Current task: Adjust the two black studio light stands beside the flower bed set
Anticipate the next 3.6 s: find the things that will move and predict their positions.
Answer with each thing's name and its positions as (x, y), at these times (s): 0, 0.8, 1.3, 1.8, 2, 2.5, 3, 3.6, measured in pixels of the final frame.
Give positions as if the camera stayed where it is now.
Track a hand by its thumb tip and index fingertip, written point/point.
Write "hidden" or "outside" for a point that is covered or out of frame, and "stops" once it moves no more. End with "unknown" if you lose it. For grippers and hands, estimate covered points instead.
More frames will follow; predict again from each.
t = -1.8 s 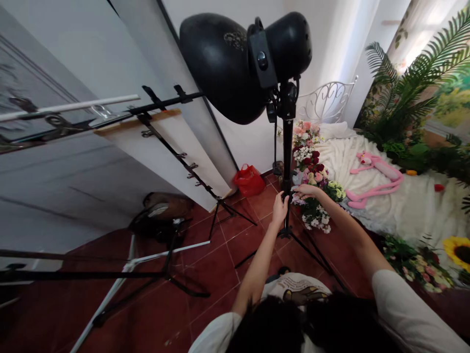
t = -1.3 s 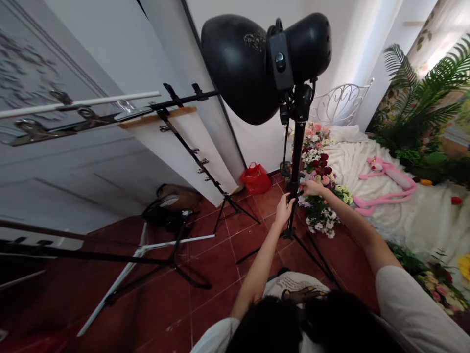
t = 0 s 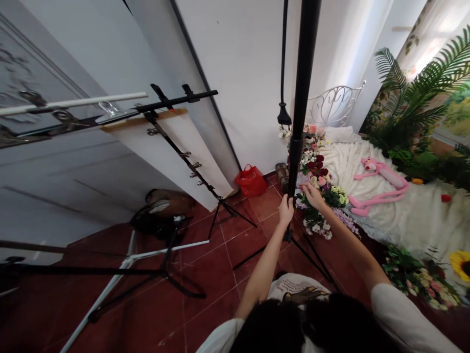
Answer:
black light stand with dome reflector lamp: (296, 149) (296, 151) (297, 152) (306, 217) stops
left hand: (291, 198)/(291, 194) (291, 198)/(293, 194) (289, 205)/(288, 199) (317, 230)/(318, 229) (350, 246)/(351, 246) outside outside outside

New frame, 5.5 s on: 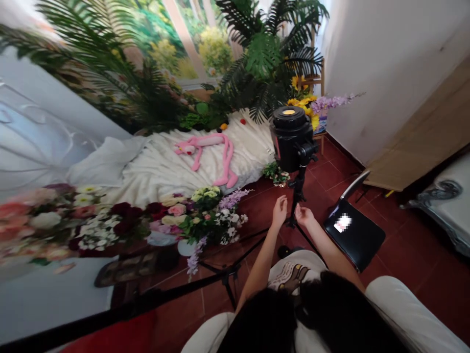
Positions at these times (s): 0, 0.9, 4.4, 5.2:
black light stand with dome reflector lamp: (151, 300) (151, 300) outside (145, 301)
left hand: (286, 200)/(286, 196) (166, 309)/(178, 296) (159, 302)/(149, 304) (280, 193)/(284, 190)

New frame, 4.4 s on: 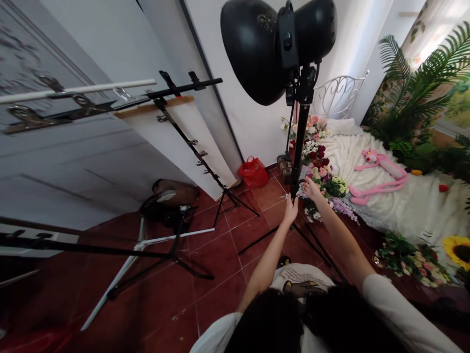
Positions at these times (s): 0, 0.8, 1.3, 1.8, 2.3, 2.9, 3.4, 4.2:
black light stand with dome reflector lamp: (300, 142) (299, 191) stops
black light stand with cylindrical LED head: (438, 315) (438, 315) (450, 316) (458, 317) outside outside outside outside
left hand: (297, 197)/(292, 191) (411, 282)/(415, 287) (431, 307)/(429, 312) (424, 302)/(427, 303) (441, 317)/(444, 315) (438, 316)/(436, 315) (438, 316)/(436, 316) (345, 207)/(348, 210)
right hand: (302, 178)/(300, 180) (383, 304)/(384, 300) (423, 324)/(420, 326) (431, 315)/(436, 317) outside (435, 335)/(443, 343) (411, 327)/(421, 327) (351, 229)/(353, 226)

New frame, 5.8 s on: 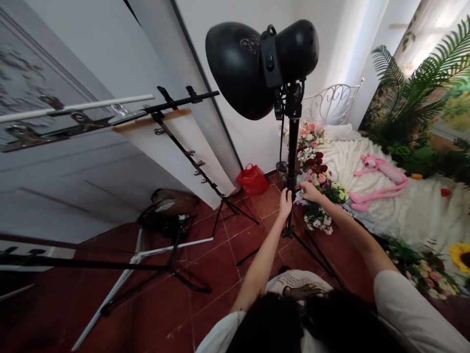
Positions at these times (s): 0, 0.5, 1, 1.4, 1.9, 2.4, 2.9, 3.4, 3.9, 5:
black light stand with dome reflector lamp: (293, 147) (294, 140) (293, 146) (293, 148) (294, 149) (301, 202) stops
left hand: (290, 191)/(290, 189) (290, 192)/(290, 188) (290, 192)/(291, 189) (290, 192)/(291, 188) (288, 199)/(287, 194) (331, 221)/(331, 219) (446, 332)/(449, 331) (450, 339)/(449, 337) (443, 318)/(454, 336) (432, 315)/(438, 332)
right hand: (299, 194)/(296, 189) (289, 176)/(293, 169) (298, 180)/(297, 175) (297, 187)/(298, 182) (302, 188)/(302, 190) (344, 235)/(343, 235) (418, 351)/(411, 340) outside outside (429, 352)/outside

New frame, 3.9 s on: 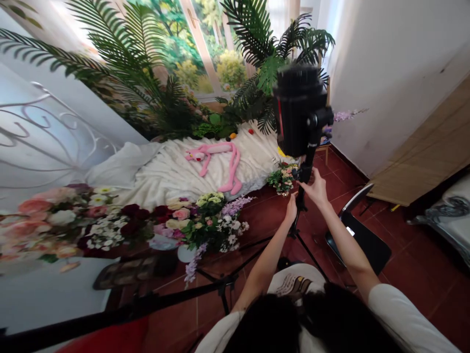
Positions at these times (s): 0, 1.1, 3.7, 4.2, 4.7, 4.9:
black light stand with dome reflector lamp: (143, 303) (143, 303) outside outside outside (146, 303)
black light stand with cylindrical LED head: (306, 172) (302, 190) hidden hidden hidden hidden
left hand: (292, 195)/(300, 192) (291, 198)/(300, 198) outside/(109, 315) unknown
right hand: (298, 182)/(306, 168) (306, 209)/(308, 209) (71, 352)/(66, 329) (124, 295)/(121, 289) (113, 297)/(120, 287) (156, 272)/(159, 275)

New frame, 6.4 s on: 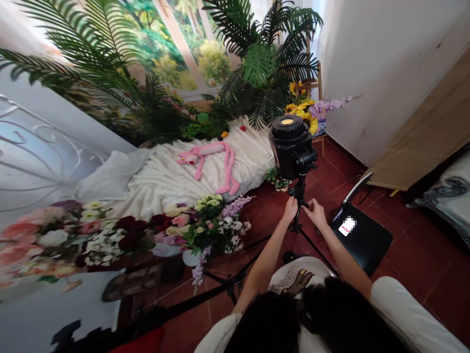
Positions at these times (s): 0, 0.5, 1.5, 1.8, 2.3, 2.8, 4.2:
black light stand with dome reflector lamp: (151, 319) (151, 319) (151, 319) (151, 319) (151, 319) (151, 319) outside
black light stand with cylindrical LED head: (300, 186) (303, 174) (305, 160) (305, 162) (308, 168) (308, 168) hidden
left hand: (296, 198)/(299, 198) (298, 197)/(299, 192) (298, 197)/(298, 192) (294, 197)/(296, 192) (223, 228)/(231, 221) (161, 314)/(177, 292) (124, 336)/(125, 327)
right hand: (303, 206)/(307, 205) (301, 186)/(303, 180) (306, 204)/(307, 203) (303, 213)/(302, 207) (250, 224)/(249, 221) (195, 275)/(194, 276) (145, 301)/(131, 307)

